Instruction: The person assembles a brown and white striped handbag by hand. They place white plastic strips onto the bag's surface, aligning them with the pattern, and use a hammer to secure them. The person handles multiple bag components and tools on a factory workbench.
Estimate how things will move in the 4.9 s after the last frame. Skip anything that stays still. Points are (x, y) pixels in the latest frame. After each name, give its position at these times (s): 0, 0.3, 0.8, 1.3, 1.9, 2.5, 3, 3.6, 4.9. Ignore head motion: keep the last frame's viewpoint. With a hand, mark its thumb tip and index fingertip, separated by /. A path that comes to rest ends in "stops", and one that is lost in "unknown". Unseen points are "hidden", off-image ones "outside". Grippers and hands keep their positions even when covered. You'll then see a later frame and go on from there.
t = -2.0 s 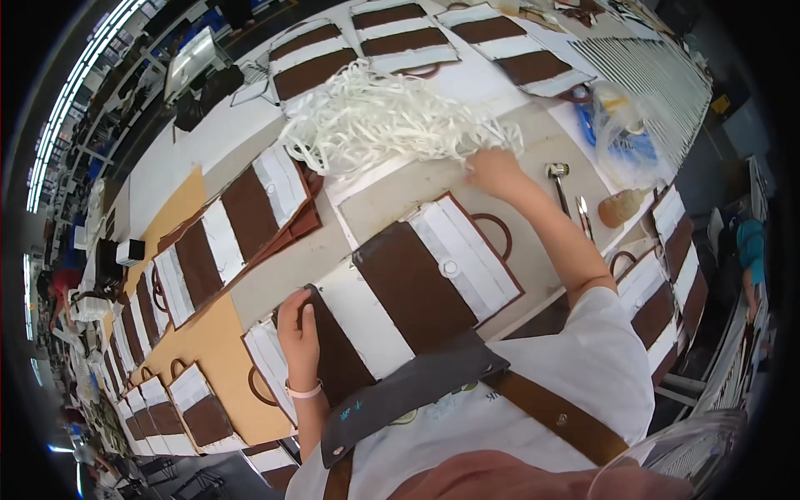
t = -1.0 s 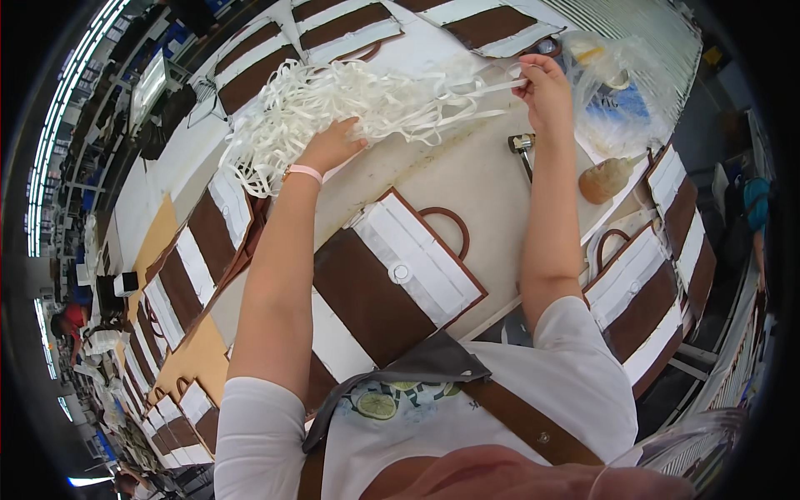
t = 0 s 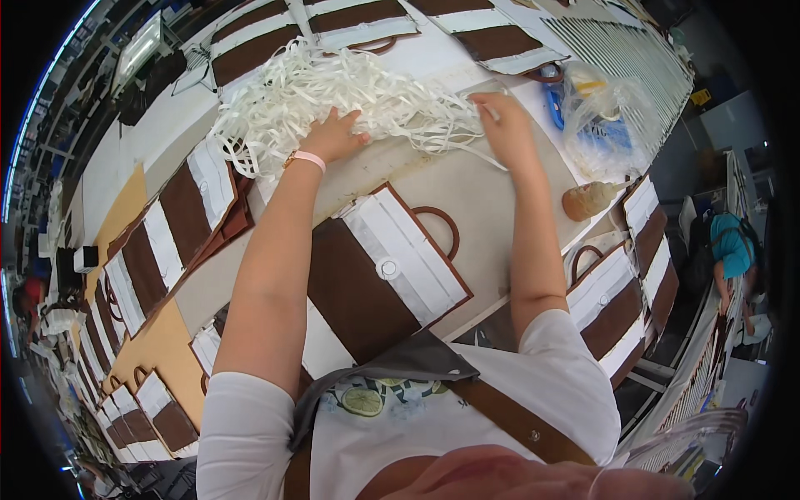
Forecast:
long white plastic strip: hidden (462, 134) (566, 130) (720, 225) (382, 296) (305, 312) (324, 275) (344, 296) (332, 278)
left hand: (364, 137)/(353, 113) (364, 137)/(354, 112) (366, 134)/(355, 112) (365, 133)/(353, 112) (344, 330)/(346, 307) (247, 354)/(253, 356) (261, 316)/(264, 319) (281, 336)/(283, 338) (258, 325)/(264, 329)
right hand: (484, 109)/(475, 95) (478, 128)/(470, 117) (612, 126)/(594, 138) (749, 271)/(726, 275) (351, 309)/(333, 301) (375, 253)/(362, 253) (397, 226)/(410, 227) (421, 251)/(430, 254) (451, 244)/(452, 240)

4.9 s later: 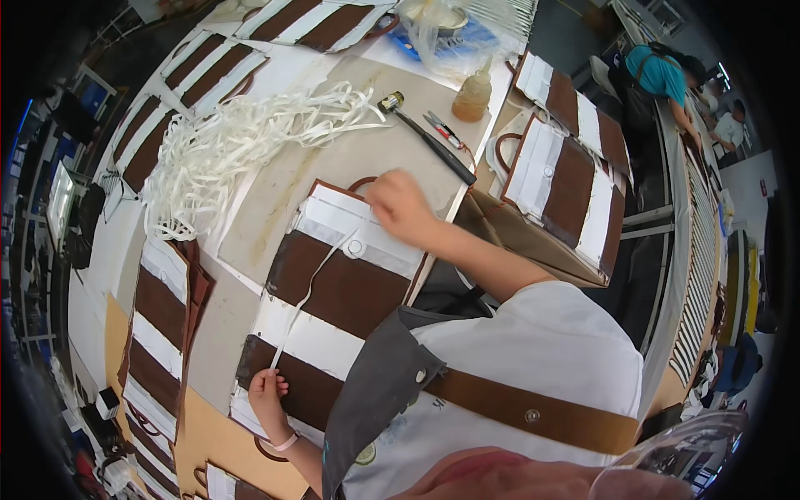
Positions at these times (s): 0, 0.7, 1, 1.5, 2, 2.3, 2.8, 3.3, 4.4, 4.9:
short white plastic strip: hidden hidden hidden hidden hidden hidden (486, 60) (498, 72) hidden hidden
left hand: (267, 370)/(275, 371) (262, 372)/(268, 373) (261, 372)/(266, 373) (262, 372)/(268, 374) (265, 377)/(272, 379) (266, 380)/(273, 382) (264, 378)/(270, 379) (260, 376)/(265, 377) (278, 359)/(286, 359) (269, 358)/(275, 359)
right hand: (373, 201)/(371, 197) (512, 113)/(511, 114) (503, 109)/(499, 106) (499, 106)/(493, 100) (479, 79)/(471, 72) (481, 69)/(476, 64) (494, 57)/(493, 51) (506, 68)/(509, 63) (510, 71)/(507, 72) (487, 53)/(487, 50)

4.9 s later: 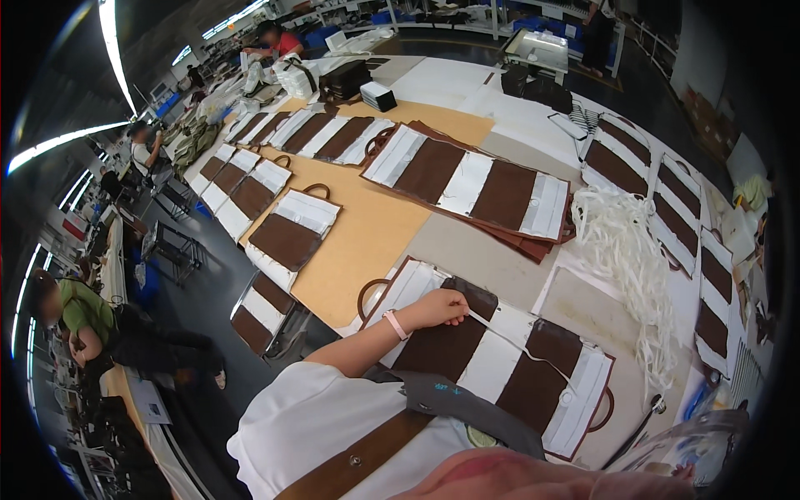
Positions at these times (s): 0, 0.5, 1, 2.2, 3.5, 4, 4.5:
short white plastic strip: hidden hidden hidden (598, 377) (598, 382) (572, 378) (602, 391)
left hand: (466, 308)/(463, 313) (355, 398)/(363, 396) (328, 443)/(295, 469) (251, 440)/(264, 466) (511, 487)/(469, 456) (476, 425)/(508, 418) (445, 345)/(453, 338)
right hand: (687, 469)/(688, 468) (634, 383)/(633, 378) (617, 380)/(617, 382) (608, 381)/(610, 380) (608, 385)/(611, 389) (591, 387)/(593, 388) (619, 393)/(618, 395)

